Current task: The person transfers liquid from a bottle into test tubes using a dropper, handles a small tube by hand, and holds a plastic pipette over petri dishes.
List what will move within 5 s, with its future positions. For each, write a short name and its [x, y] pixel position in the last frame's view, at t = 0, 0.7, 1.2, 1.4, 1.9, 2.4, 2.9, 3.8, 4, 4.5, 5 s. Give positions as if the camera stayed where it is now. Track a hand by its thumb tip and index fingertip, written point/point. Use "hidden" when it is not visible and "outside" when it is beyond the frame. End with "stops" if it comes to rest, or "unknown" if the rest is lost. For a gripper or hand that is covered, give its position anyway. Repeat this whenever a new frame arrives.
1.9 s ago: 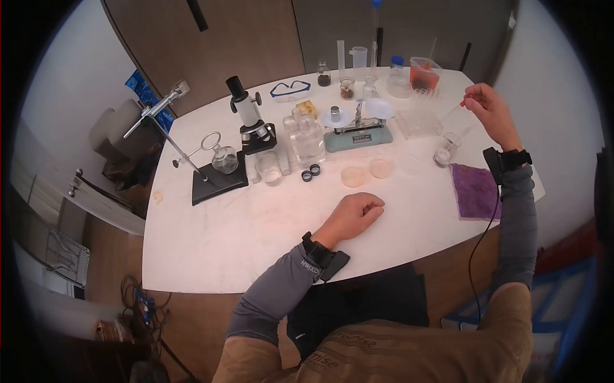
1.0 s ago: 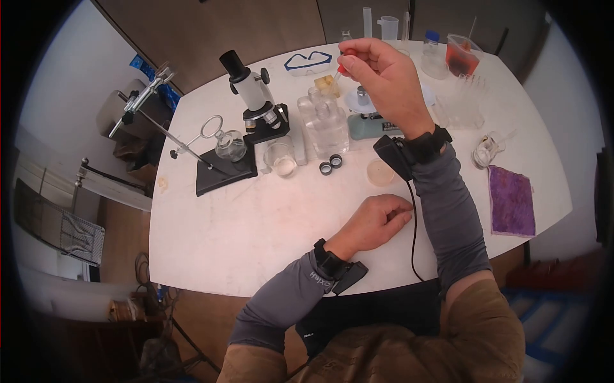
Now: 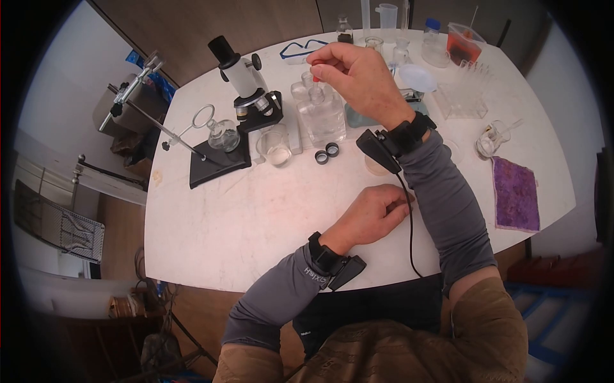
glass dropper with red bulb: [316, 82] [345, 53] [492, 43] [495, 50] [488, 54] [486, 53] [485, 53] [364, 43] [329, 50] [314, 59] [314, 71]
right hand: [318, 69]/[312, 63] [355, 28]/[352, 16] [500, 30]/[501, 19] [506, 35]/[508, 28] [494, 37]/[494, 29] [492, 38]/[491, 29] [490, 38]/[489, 29] [383, 12]/[379, 5] [332, 32]/[331, 23] [319, 45]/[319, 33] [312, 58]/[310, 49]

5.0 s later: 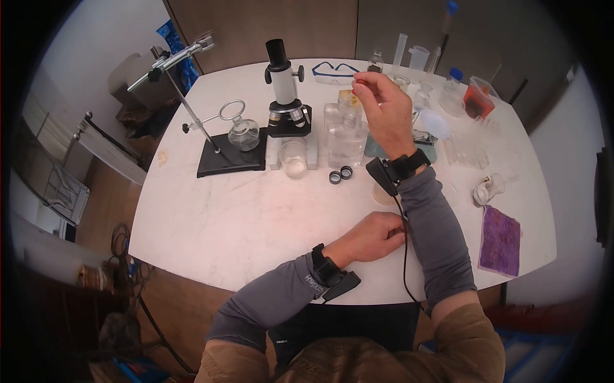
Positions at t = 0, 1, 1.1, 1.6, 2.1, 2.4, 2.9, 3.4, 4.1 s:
glass dropper with red bulb: [355, 99] [355, 97] [355, 96] [366, 84] [493, 101] [502, 114] [495, 115] [494, 116] [517, 162]
right hand: [357, 87]/[357, 77] [355, 87]/[357, 76] [356, 86]/[358, 75] [377, 74]/[381, 61] [517, 99]/[519, 89] [521, 108]/[523, 101] [511, 107]/[513, 101] [508, 107]/[509, 101] [535, 154]/[536, 145]

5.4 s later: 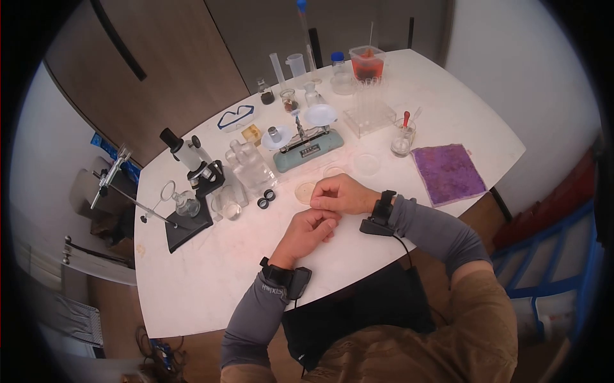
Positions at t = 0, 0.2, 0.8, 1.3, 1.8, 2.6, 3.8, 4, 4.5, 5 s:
left hand: [333, 222]/[338, 221] [331, 221]/[337, 220] [327, 217]/[325, 217] [337, 112]/[333, 111] [369, 97]/[356, 81] [365, 99]/[357, 84] [364, 89]/[354, 79] [364, 88]/[355, 82] [368, 91]/[360, 80] [365, 83]/[357, 77]
right hand: [315, 202]/[316, 206] [318, 204]/[318, 207] [318, 206]/[325, 211] [323, 225]/[332, 227] stops

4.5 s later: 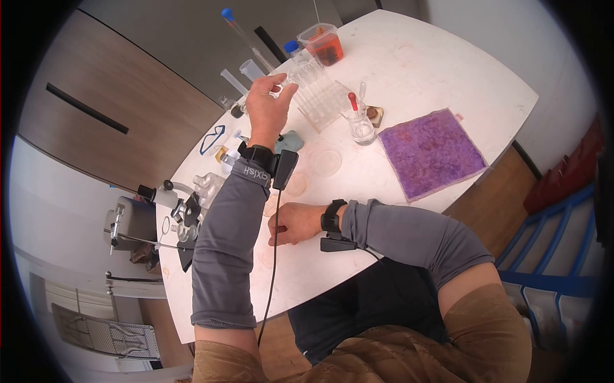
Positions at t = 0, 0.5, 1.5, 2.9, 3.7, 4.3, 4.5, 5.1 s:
clear glass test tube: [298, 95] [296, 93] [239, 176] [229, 183] [229, 184] [233, 183] [233, 189] [297, 179]
left hand: [295, 87]/[285, 78] [290, 80]/[282, 75] [219, 171]/[211, 154] [212, 173]/[213, 166] [214, 173]/[215, 166] [223, 173]/[222, 165] [218, 174]/[219, 164] [302, 186]/[296, 175]
right hand: [272, 244]/[283, 241] [272, 244]/[285, 240] [271, 244]/[281, 241] [272, 244]/[282, 239] [273, 243]/[281, 239] [273, 245]/[282, 241] [273, 224]/[280, 225] [340, 92]/[340, 90]

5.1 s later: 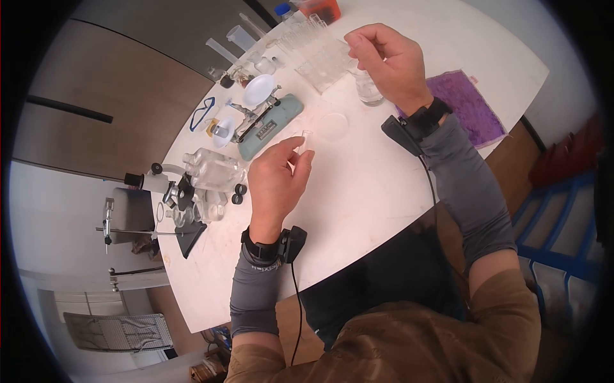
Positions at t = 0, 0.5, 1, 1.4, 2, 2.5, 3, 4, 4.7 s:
clear glass test tube: [301, 146] [311, 143] [311, 142] [312, 143] [313, 143] hidden hidden [285, 107] [303, 74]
right hand: [351, 41]/[349, 40] [340, 55]/[342, 54] [334, 65]/[336, 64] [331, 70]/[333, 69] [328, 75]/[331, 74] [326, 78]/[331, 77] [326, 79]/[331, 79] [329, 74]/[332, 75] [333, 74]/[333, 73]

